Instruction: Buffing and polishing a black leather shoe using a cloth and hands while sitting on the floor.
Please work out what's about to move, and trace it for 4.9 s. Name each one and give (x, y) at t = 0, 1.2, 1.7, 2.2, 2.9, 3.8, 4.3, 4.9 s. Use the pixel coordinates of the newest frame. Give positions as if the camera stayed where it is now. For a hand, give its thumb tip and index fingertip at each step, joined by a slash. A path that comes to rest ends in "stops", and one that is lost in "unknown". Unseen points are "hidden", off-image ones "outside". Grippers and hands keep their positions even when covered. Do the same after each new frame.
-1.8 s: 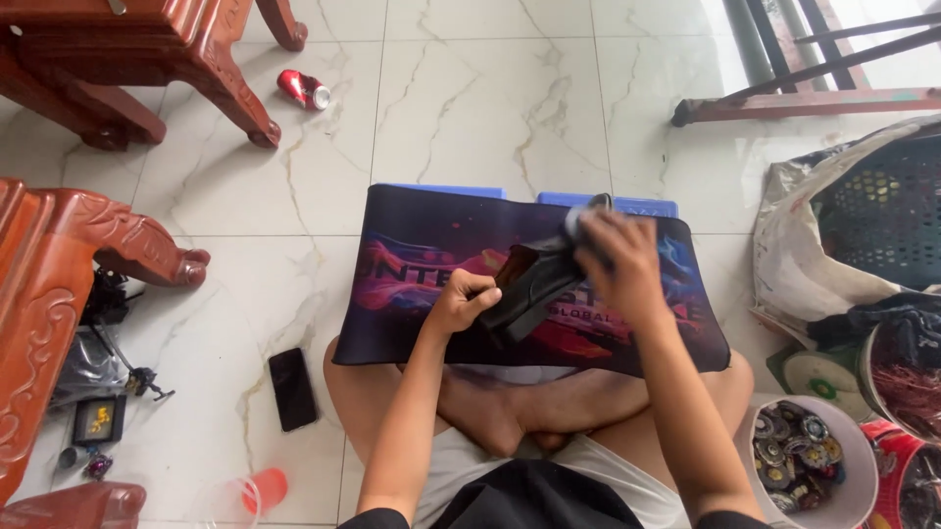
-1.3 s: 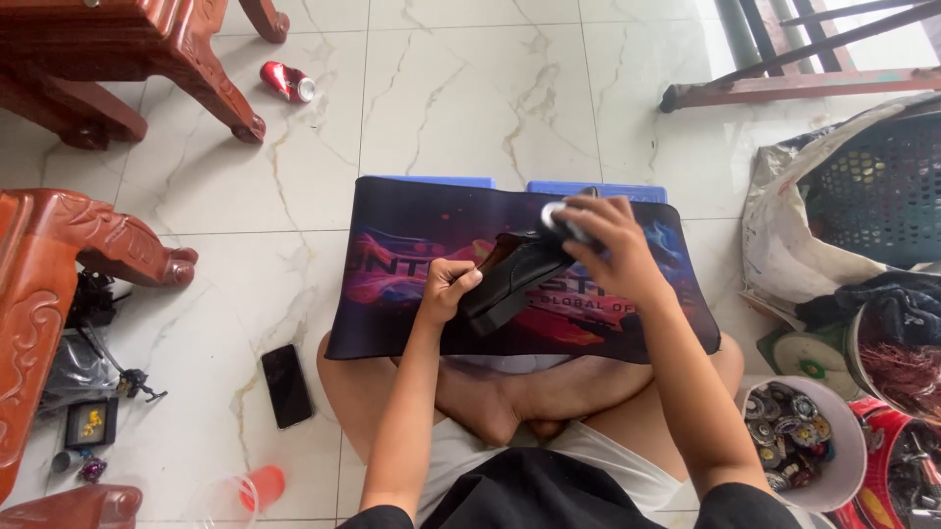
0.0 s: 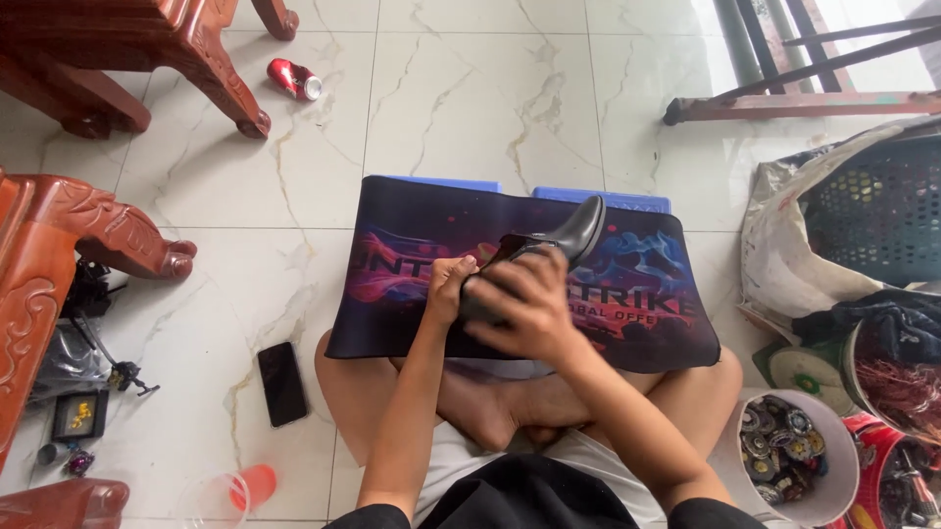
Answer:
black leather shoe: (541, 253) (522, 287) (523, 282) (524, 282) (545, 283) (536, 274) stops
black oval shoe-polish sponge: (493, 298) (579, 237) (611, 224) (586, 219) (594, 280) (579, 274) (573, 306) (585, 287)
left hand: (471, 256)/(463, 288) (473, 264)/(460, 295) (472, 266)/(457, 294) (472, 267)/(455, 294) (477, 273)/(459, 277) (478, 237)/(483, 230) (476, 228)/(480, 225) (478, 228)/(482, 225)
right hand: (464, 319)/(465, 287) (556, 242)/(562, 214) (589, 228)/(595, 201) (569, 221)/(567, 198) (566, 291)/(576, 260) (558, 282)/(584, 244) (550, 343)/(555, 276) (563, 314)/(570, 259)

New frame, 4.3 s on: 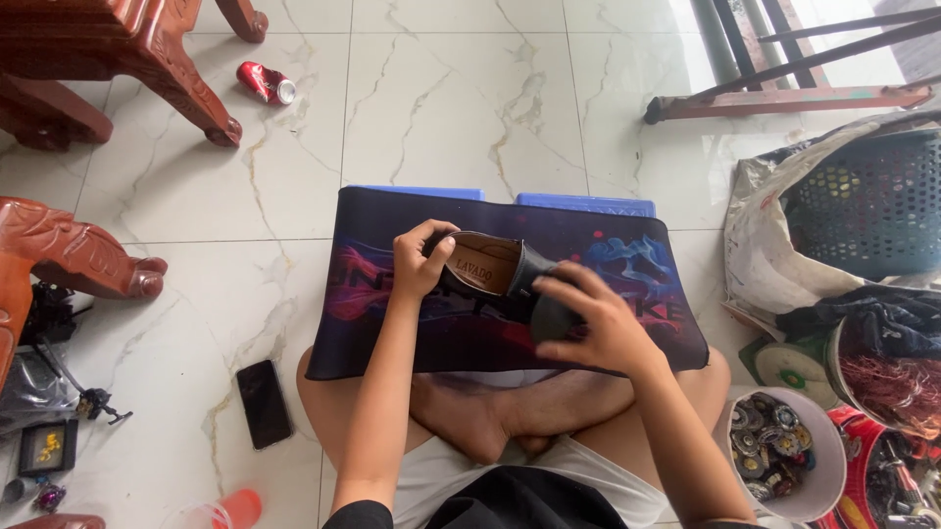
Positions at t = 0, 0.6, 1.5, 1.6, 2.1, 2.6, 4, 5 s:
black leather shoe: (515, 282) (518, 285) (515, 298) (515, 298) (508, 312) (462, 326) (459, 335) (473, 322)
black oval shoe-polish sponge: (556, 316) (567, 295) (572, 317) (566, 302) (553, 298) (495, 326) (493, 290) (523, 258)
left hand: (454, 238)/(459, 234) (456, 238)/(460, 234) (452, 238)/(461, 234) (449, 237)/(459, 236) (458, 240)/(463, 229) (497, 241)/(514, 229) (505, 258)/(512, 236) (500, 236)/(515, 235)
right hand: (533, 354)/(536, 286) (546, 324)/(552, 267) (551, 347)/(554, 288) (547, 324)/(551, 277) (540, 310)/(533, 276) (481, 363)/(479, 307) (480, 321)/(471, 275) (506, 276)/(505, 234)

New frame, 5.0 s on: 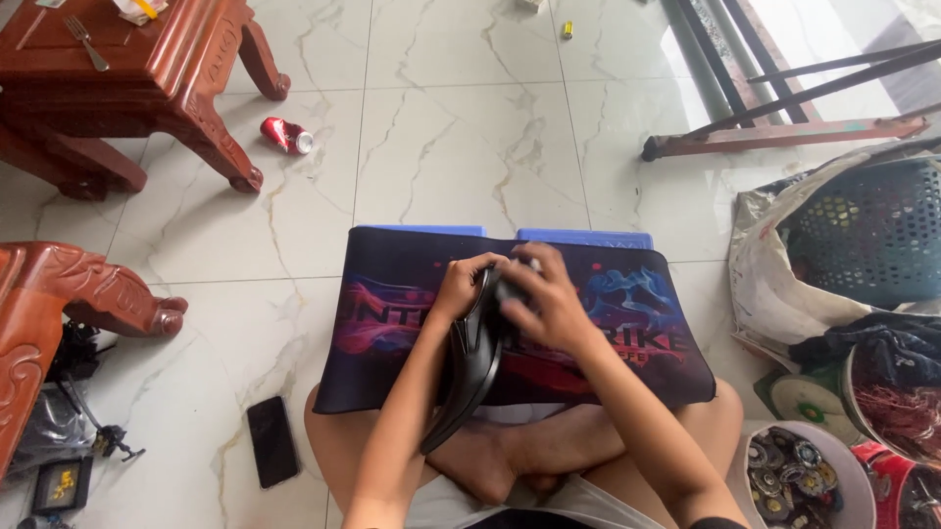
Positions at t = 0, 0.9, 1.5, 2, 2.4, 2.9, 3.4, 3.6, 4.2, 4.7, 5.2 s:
black leather shoe: (473, 353) (472, 360) (465, 374) (475, 359) (476, 362) (476, 361) (478, 361) (479, 364) (481, 364) (463, 371) (471, 379)
black oval shoe-polish sponge: (516, 288) (499, 303) (485, 322) (511, 274) (502, 290) (500, 294) (500, 291) (504, 288) (502, 289) (472, 352) (493, 315)
right hand: (501, 305)/(499, 267) (492, 334)/(475, 290) (470, 357)/(459, 312) (503, 281)/(493, 250) (491, 305)/(483, 272) (497, 302)/(487, 264) (489, 307)/(483, 272) (491, 304)/(487, 270) (492, 313)/(484, 274) (458, 385)/(446, 339) (474, 329)/(475, 289)

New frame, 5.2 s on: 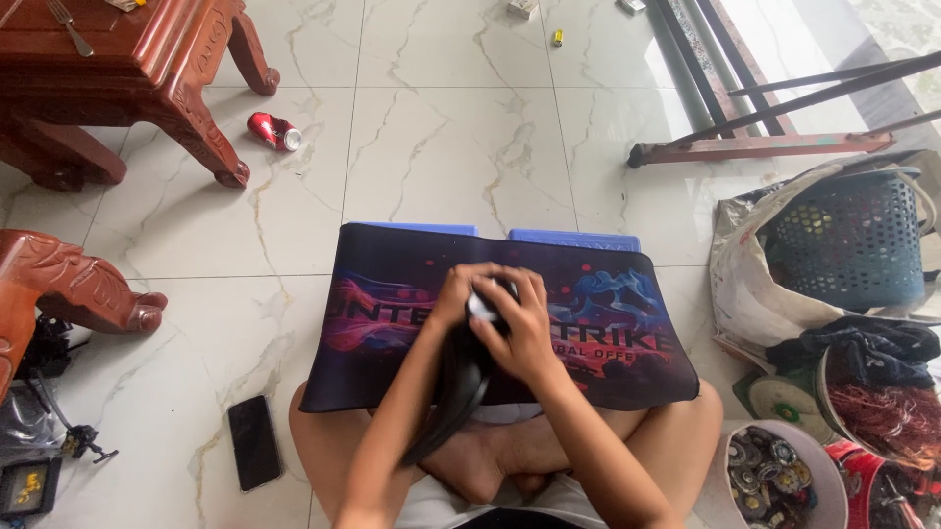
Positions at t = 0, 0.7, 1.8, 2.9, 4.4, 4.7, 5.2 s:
black leather shoe: (463, 372) outside (478, 350) (469, 359) (477, 348) (480, 348) (490, 244)
black oval shoe-polish sponge: (490, 306) outside (534, 279) (498, 338) (518, 296) (533, 296) (522, 172)
left hand: (496, 280)/(510, 278) (518, 509)/(526, 516) (511, 286)/(538, 270) (527, 280)/(544, 276) (522, 281)/(540, 274) (524, 280)/(541, 275) (502, 188)/(506, 176)
right hand: (470, 320)/(472, 280) outside/(496, 505) (519, 287)/(523, 254) (482, 368)/(475, 321) (497, 313)/(503, 275) (516, 309)/(522, 269) (523, 155)/(519, 151)

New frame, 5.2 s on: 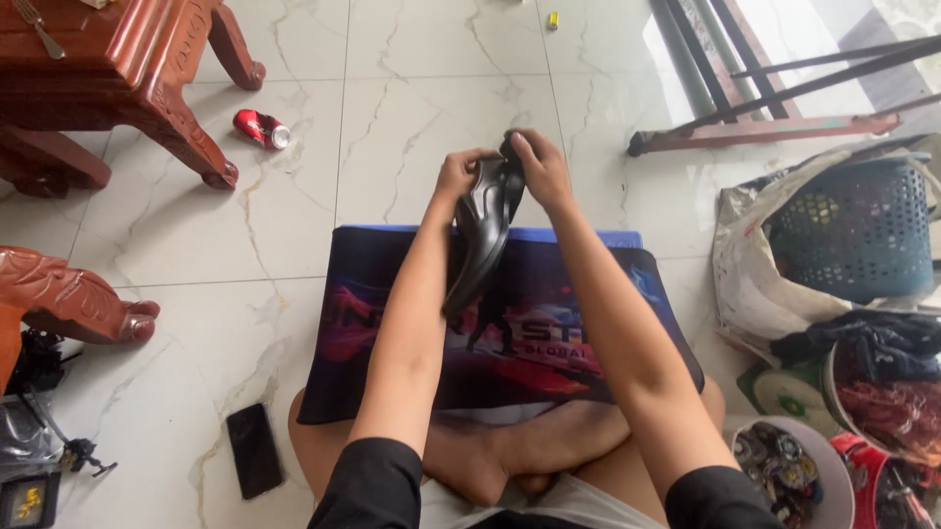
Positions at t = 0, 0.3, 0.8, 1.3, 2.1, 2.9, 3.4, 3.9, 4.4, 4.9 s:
black leather shoe: (484, 228) (482, 245) (479, 274) (474, 331) (478, 335) (488, 329) (484, 333) (490, 323) (488, 329) (484, 333)
black oval shoe-polish sponge: (515, 151) (525, 162) (543, 208) (499, 294) (509, 286) (541, 258) (523, 284) (555, 267) (536, 293) (526, 273)
left hand: (494, 169)/(499, 156) (489, 173)/(503, 165) (512, 199)/(520, 186) (534, 246)/(542, 231) (527, 257)/(540, 237) (516, 249)/(537, 241) stops
right hand: (514, 132)/(511, 129) (529, 153)/(519, 149) (523, 221)/(536, 177) (476, 323)/(478, 273) (484, 299)/(494, 259) (523, 263)/(535, 231) (500, 305)/(505, 264) (546, 278)/(547, 240) (512, 317)/(522, 272) (505, 291)/(512, 253)

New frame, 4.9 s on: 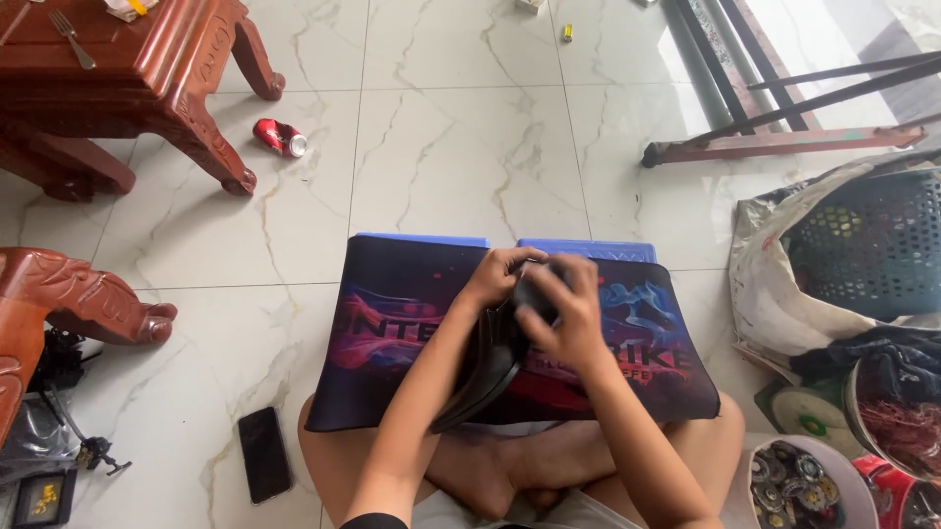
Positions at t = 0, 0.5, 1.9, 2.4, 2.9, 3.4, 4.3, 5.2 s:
black leather shoe: (494, 350) (489, 350) (494, 350) (497, 349) (483, 355) (495, 347) (486, 351) (506, 325)
black oval shoe-polish sponge: (537, 292) (520, 313) (537, 290) (534, 284) (508, 317) (533, 300) (519, 318) (472, 384)
right hand: (515, 310)/(522, 272) (509, 333)/(508, 291) (520, 308)/(524, 271) (522, 295)/(525, 258) (493, 343)/(489, 298) (515, 315)/(519, 278) (499, 337)/(501, 298) (449, 417)/(449, 377)

